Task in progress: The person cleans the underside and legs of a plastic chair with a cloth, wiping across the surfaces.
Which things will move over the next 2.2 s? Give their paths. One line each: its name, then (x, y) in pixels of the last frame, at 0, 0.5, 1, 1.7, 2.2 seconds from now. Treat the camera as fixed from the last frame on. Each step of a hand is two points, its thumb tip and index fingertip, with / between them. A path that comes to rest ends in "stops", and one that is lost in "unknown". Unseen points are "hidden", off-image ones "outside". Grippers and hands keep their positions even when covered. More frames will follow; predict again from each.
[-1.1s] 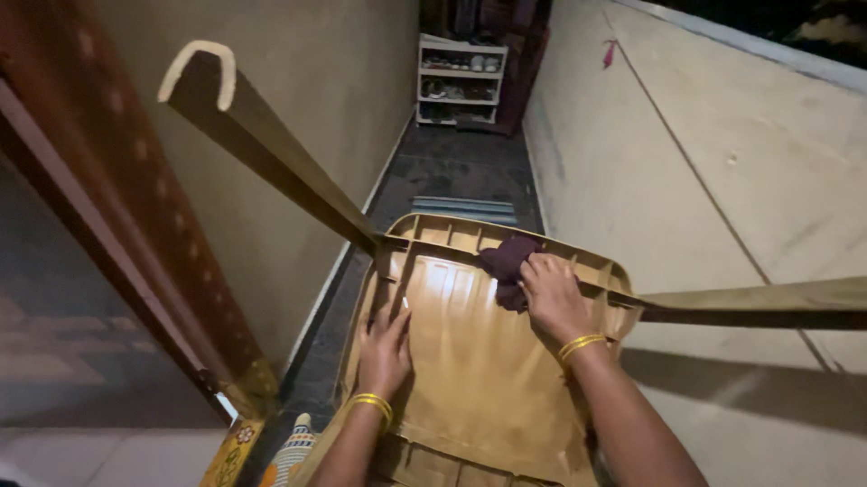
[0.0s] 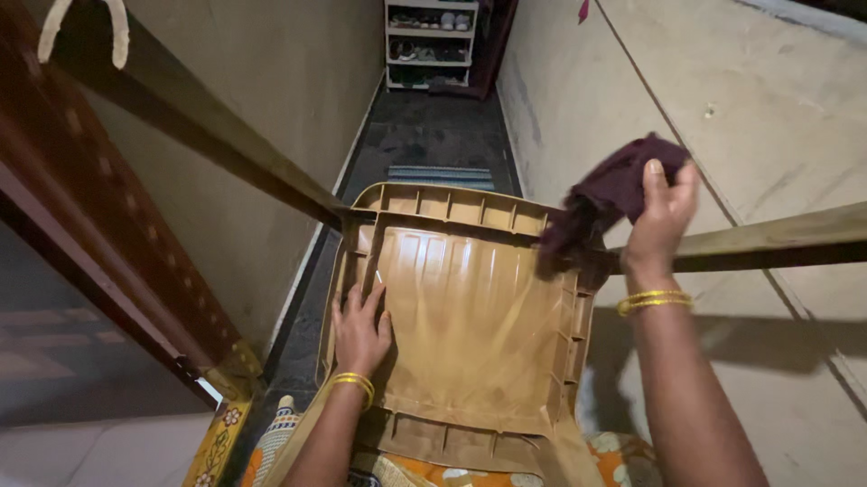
dark purple cloth: (612, 189) (671, 232) (803, 193) outside outside
left hand: (385, 315)/(380, 284) (376, 317)/(378, 288) (366, 327)/(380, 284) (369, 327)/(380, 284) (401, 294)/(387, 256)
right hand: (663, 162)/(653, 149) (612, 253)/(623, 249) (706, 242)/(730, 220) outside outside

